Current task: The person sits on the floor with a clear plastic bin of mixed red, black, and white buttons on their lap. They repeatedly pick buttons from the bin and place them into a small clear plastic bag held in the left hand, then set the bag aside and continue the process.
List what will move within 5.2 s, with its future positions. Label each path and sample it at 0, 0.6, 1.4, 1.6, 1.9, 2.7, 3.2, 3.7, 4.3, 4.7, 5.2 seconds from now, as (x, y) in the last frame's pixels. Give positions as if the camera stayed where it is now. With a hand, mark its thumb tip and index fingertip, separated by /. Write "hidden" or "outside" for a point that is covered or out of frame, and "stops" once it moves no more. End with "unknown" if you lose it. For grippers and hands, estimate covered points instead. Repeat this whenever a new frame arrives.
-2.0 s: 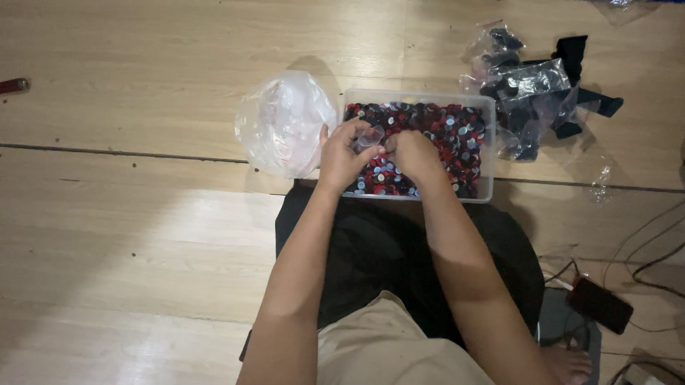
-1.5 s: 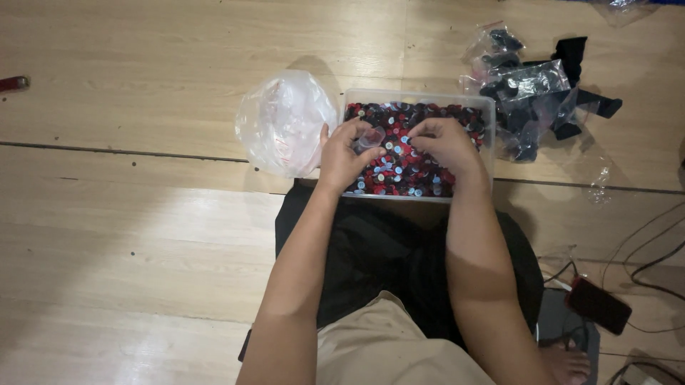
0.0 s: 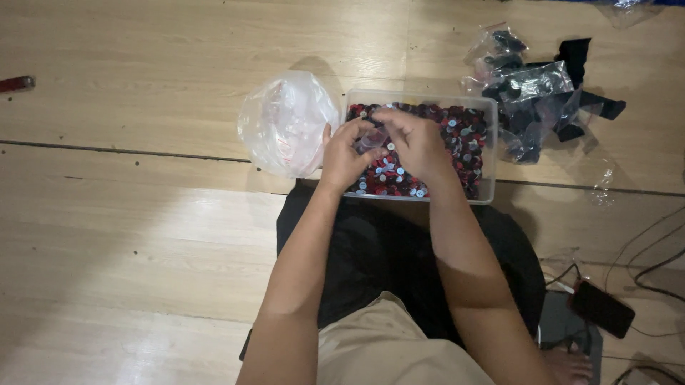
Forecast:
small clear plastic bag: (371, 140) (360, 128) (370, 135) (371, 136) (374, 139) (364, 133) (372, 142) (364, 130) stops
left hand: (385, 154)/(372, 131) (374, 135)/(363, 120) (383, 146)/(370, 124) (386, 149)/(372, 125) (387, 151)/(374, 129) (378, 138)/(365, 120) (386, 154)/(376, 131) (377, 137)/(364, 118) (379, 141)/(366, 122) (380, 148)/(368, 125) (379, 140)/(364, 121)
right hand: (391, 126)/(382, 115) (419, 169)/(407, 167) (402, 140)/(398, 134) (409, 138)/(405, 133) (392, 132)/(387, 124) (403, 141)/(400, 138) (387, 132)/(382, 128) (385, 142)/(383, 136) (381, 153)/(382, 146) (389, 123)/(388, 118) (388, 145)/(385, 139)

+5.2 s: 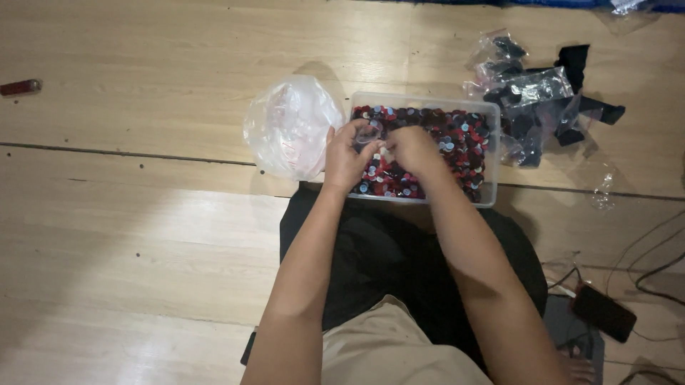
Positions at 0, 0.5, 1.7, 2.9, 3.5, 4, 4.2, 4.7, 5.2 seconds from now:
right hand: (390, 148)/(387, 143) (408, 139)/(405, 134) (389, 131)/(386, 122) (388, 132)/(386, 124) (401, 142)/(400, 140) (395, 130)/(392, 121) (390, 157)/(391, 150) (400, 134)/(399, 132) (401, 166)/(399, 158)

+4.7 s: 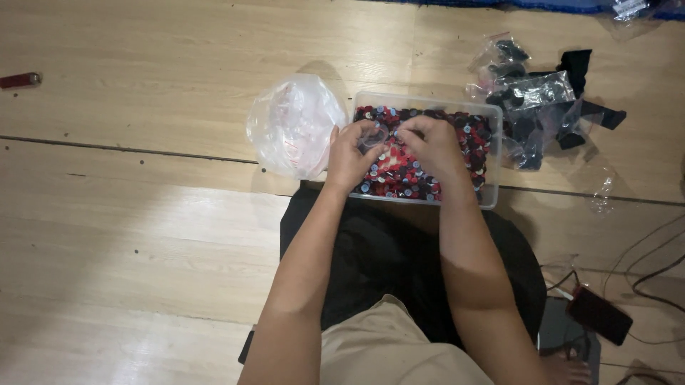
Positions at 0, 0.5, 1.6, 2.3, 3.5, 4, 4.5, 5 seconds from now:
right hand: (402, 135)/(402, 133) (402, 167)/(401, 159) (414, 155)/(413, 154) (409, 168)/(412, 159) (402, 165)/(406, 160) (397, 136)/(399, 130) (393, 167)/(393, 161) (390, 135)/(391, 130)

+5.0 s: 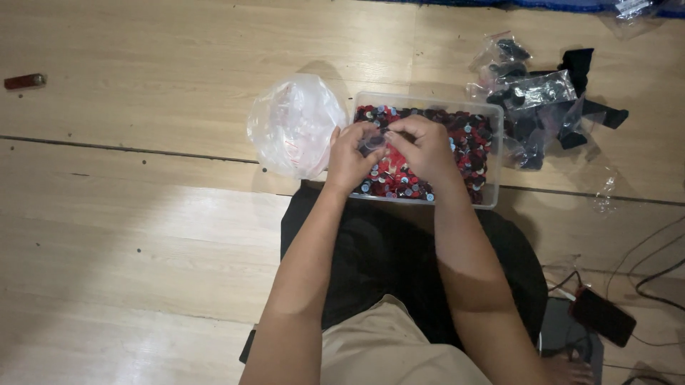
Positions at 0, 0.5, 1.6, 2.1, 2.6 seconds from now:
right hand: (391, 136)/(391, 131) (437, 155)/(438, 145) (400, 136)/(396, 126) (394, 166)/(395, 161) (397, 131)/(396, 122)

